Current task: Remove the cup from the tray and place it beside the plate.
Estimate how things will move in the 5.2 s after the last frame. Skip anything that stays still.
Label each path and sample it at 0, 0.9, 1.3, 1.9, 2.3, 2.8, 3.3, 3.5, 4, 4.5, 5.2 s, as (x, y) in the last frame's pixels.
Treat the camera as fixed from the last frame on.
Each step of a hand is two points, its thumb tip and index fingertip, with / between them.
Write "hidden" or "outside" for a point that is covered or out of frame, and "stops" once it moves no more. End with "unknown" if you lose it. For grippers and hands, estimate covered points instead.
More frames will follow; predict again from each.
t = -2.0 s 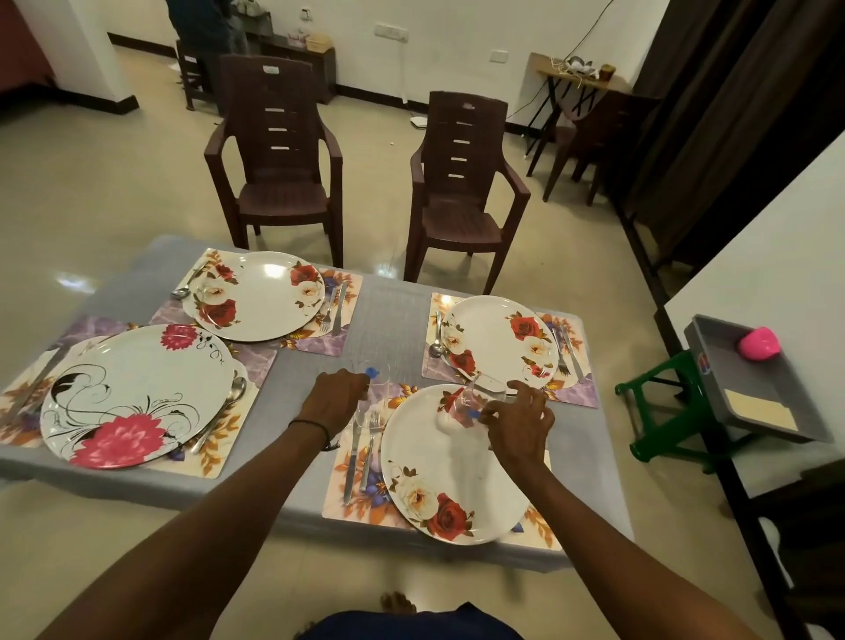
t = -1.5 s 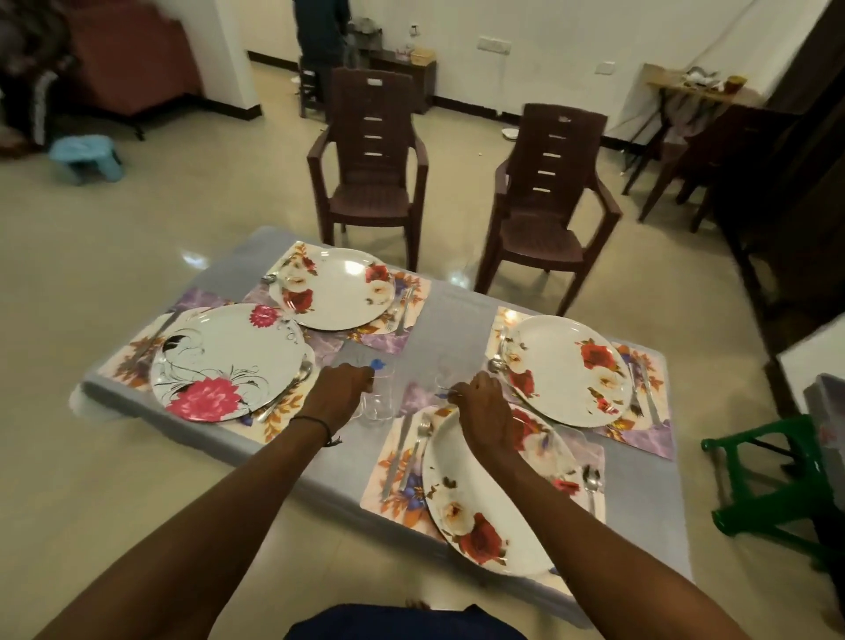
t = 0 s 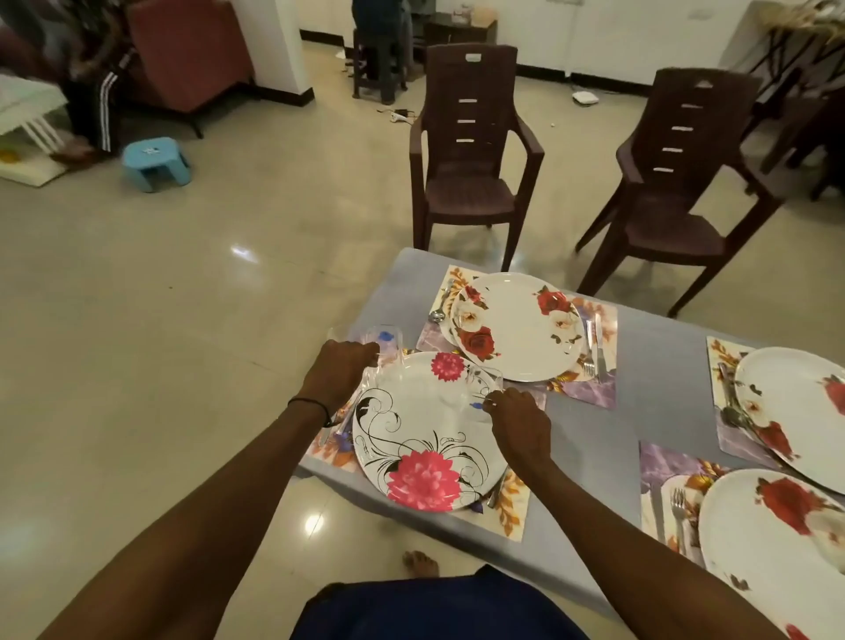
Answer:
clear glass cup: (482, 395) (479, 411) stops
clear glass cup: (383, 348) (355, 342) (322, 328) (367, 270) (409, 245) (453, 231) (516, 241) (522, 262) (519, 310) (479, 340) (459, 388)
clear glass cup: (347, 342) (287, 321) (247, 298) (292, 206) (357, 173) (414, 156) (507, 152) (535, 163) (577, 184) (607, 211) (629, 281)
left hand: (359, 365)/(369, 365) (287, 343)/(298, 344) (253, 310)/(268, 293) (289, 215)/(280, 213) (350, 181)/(348, 180) (410, 171)/(430, 152) (496, 163)/(519, 150) (521, 175)/(546, 165) (561, 197)/(594, 201) (583, 223)/(623, 230) (607, 287)/(647, 307)
right hand: (495, 419)/(491, 417) (301, 352)/(315, 331) (270, 325)/(286, 320) (319, 250)/(335, 247) (365, 212)/(382, 210) (417, 184)/(445, 187) (491, 182)/(510, 191) (506, 189)/(520, 205) (535, 213)/(530, 231) (519, 244)/(504, 258) (513, 299)/(493, 320)

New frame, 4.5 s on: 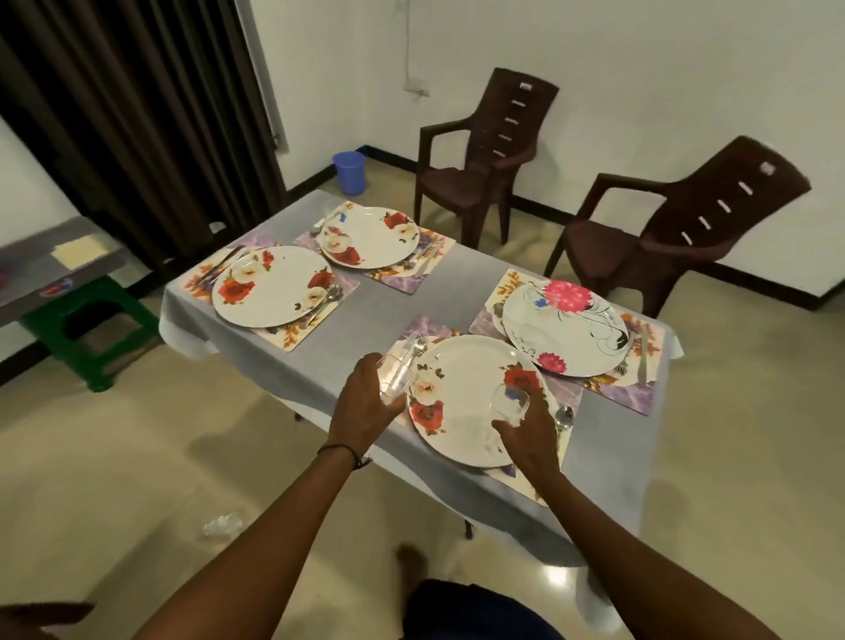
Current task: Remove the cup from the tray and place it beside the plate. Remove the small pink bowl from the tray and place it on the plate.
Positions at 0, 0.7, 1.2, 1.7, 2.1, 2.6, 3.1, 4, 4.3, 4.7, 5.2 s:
clear glass cup: (508, 408) (523, 386) (525, 383) (533, 396) (533, 396) (533, 396) (533, 396) hidden hidden hidden hidden
clear glass cup: (392, 377) (409, 313) (404, 307) (313, 296) (268, 263) (283, 248) (287, 242) (253, 241) hidden hidden hidden
left hand: (412, 396)/(383, 357) (421, 329)/(403, 297) (418, 322)/(402, 291) (330, 311)/(312, 283) (233, 272)/(231, 266) (220, 242)/(225, 248) (236, 235)/(241, 237) (83, 238)/(77, 233) (6, 243)/outside outside outside
right hand: (488, 418)/(520, 385) (503, 363)/(525, 352) (474, 358)/(486, 326) (303, 318)/(329, 287) (256, 271)/(288, 256) (273, 253)/(298, 240) (273, 249)/(308, 233) (147, 249)/(130, 245) (70, 242)/(51, 240) (49, 228)/(38, 227) (3, 222)/(1, 218)

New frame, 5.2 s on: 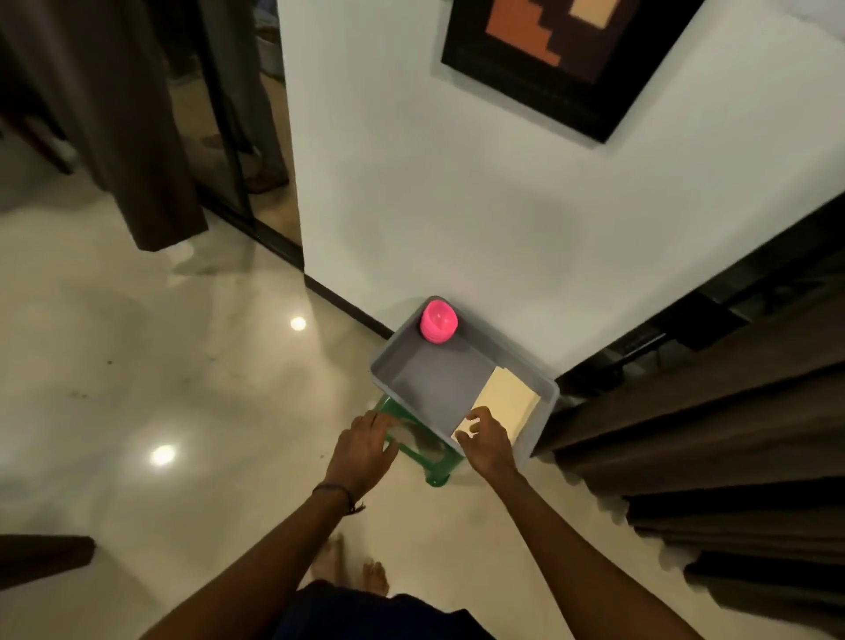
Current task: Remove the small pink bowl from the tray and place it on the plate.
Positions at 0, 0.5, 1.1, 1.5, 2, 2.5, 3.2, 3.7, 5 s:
small pink bowl: (440, 318) (440, 318) (439, 315) (441, 325) (469, 348) (593, 411) outside outside hidden
small pink bowl: hidden hidden (437, 320) (439, 329) (470, 348) (598, 414) outside outside hidden
small pink bowl: hidden hidden (435, 322) (438, 331) (468, 350) (595, 415) outside outside hidden
small pink bowl: hidden hidden (433, 325) (436, 334) (467, 352) (593, 417) outside outside hidden
left hand: (395, 442)/(392, 428) (402, 396)/(398, 385) (425, 374)/(421, 368) (427, 366)/(419, 351) (487, 369)/(454, 338) (594, 457)/(591, 389) outside outside unknown
right hand: (457, 433)/(468, 421) (444, 367)/(457, 350) (425, 339)/(440, 321) (429, 346)/(442, 335) (458, 374)/(469, 361) (569, 425)/(627, 410) outside outside unknown

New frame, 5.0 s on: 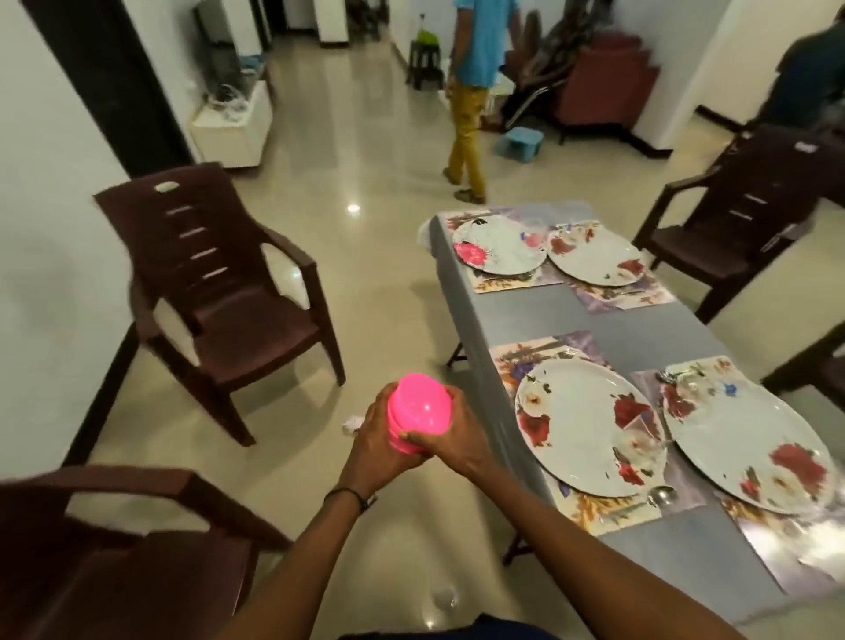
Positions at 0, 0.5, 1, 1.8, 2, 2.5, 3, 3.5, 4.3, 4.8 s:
small pink bowl: (421, 406) (460, 345) (575, 362) (602, 398) stops
small pink bowl: (419, 416) (445, 344) (515, 331) (555, 307) (554, 305) (524, 266) (483, 206) (506, 200) (513, 227) (513, 227)
small pink bowl: (417, 421) (440, 344) (509, 328) (551, 303) (550, 300) (518, 263) (467, 212) (468, 176) (493, 157) (485, 134)
small pink bowl: (416, 426) (436, 347) (505, 329) (547, 304) (546, 301) (514, 264) (463, 214) (465, 178) (490, 158) (483, 135)
left hand: (442, 452)/(399, 382) (447, 374)/(446, 321) (504, 354)/(522, 308) (542, 323)/(562, 292) (540, 319)/(562, 289) (513, 275)/(526, 254) (469, 224)/(474, 202) (464, 189)/(468, 168) (480, 166)/(501, 151) (474, 143)/(492, 130)
right hand: (400, 436)/(438, 387) (425, 342)/(475, 332) (536, 337)/(589, 356) (559, 373)/(635, 396) (548, 372)/(620, 393) (501, 248)/(549, 267) (459, 198)/(503, 202) (485, 197)/(520, 197) (504, 167)/(514, 171) (469, 129)/(501, 135)

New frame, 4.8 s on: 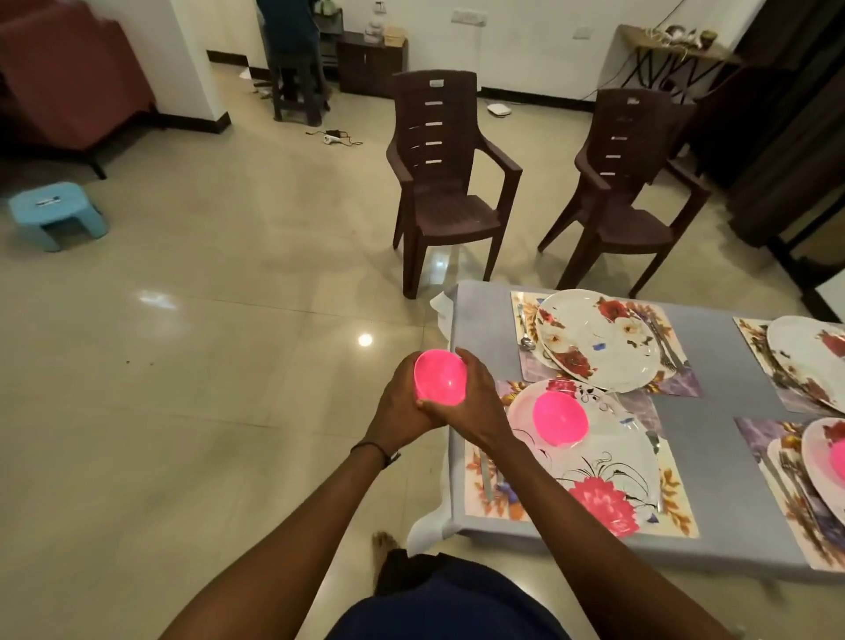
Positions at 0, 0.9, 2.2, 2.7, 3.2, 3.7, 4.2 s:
small pink bowl: (441, 376) (422, 252) (544, 174) (600, 194) (639, 226) (649, 314) (641, 339)
small pink bowl: (440, 381) (422, 264) (541, 186) (596, 210) (630, 242) (679, 289) (694, 305)
left hand: (459, 412)/(431, 357) (426, 274)/(421, 236) (528, 188)/(554, 171) (580, 199)/(615, 190) (615, 218)/(659, 225) (660, 257)/(717, 277) (681, 270)/(734, 296)
right hand: (417, 403)/(455, 350) (399, 253)/(441, 245) (526, 162)/(561, 177) (588, 182)/(613, 206) (633, 218)/(645, 241) (654, 301)/(643, 328) (647, 327)/(631, 348)

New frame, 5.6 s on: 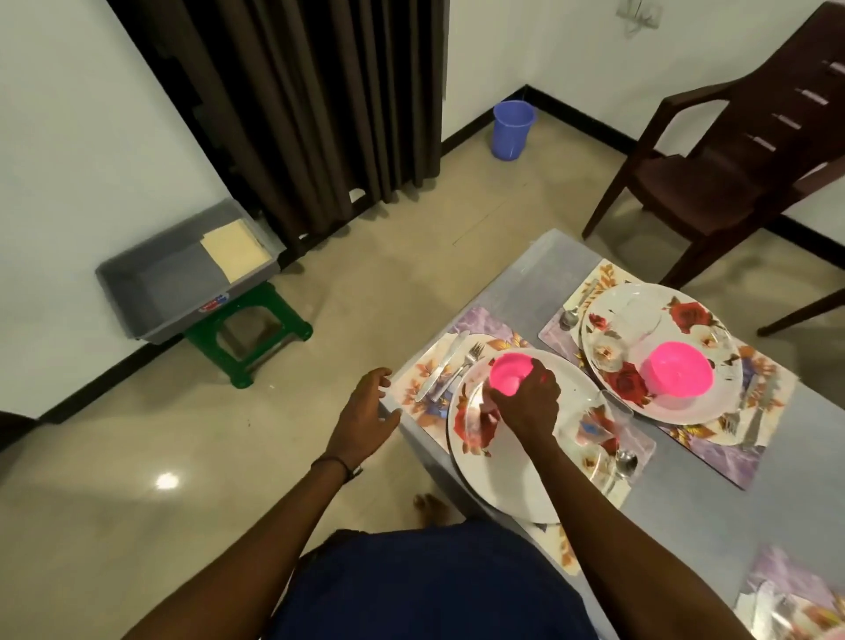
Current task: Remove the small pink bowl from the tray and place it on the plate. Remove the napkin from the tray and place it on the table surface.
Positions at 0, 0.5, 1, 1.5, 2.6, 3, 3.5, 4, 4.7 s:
pale yellow napkins: (235, 249) (235, 249) (235, 249) (235, 249) (239, 252) (244, 252) (214, 239) (154, 225) (317, 256)
left hand: (406, 409)/(390, 373) (364, 341)/(364, 314) (226, 313)/(223, 292) (203, 262)/(191, 253) (232, 273)/(223, 278) (232, 272)/(227, 279) (210, 256)/(212, 258) (148, 231)/(139, 239) (310, 276)/(314, 297)
right hand: (483, 385)/(533, 367) (425, 353)/(426, 343) (287, 306)/(268, 299) (244, 235)/(230, 237) (223, 245)/(208, 258) (222, 241)/(215, 247) (204, 220)/(202, 222) (138, 220)/(143, 223) (317, 266)/(305, 298)

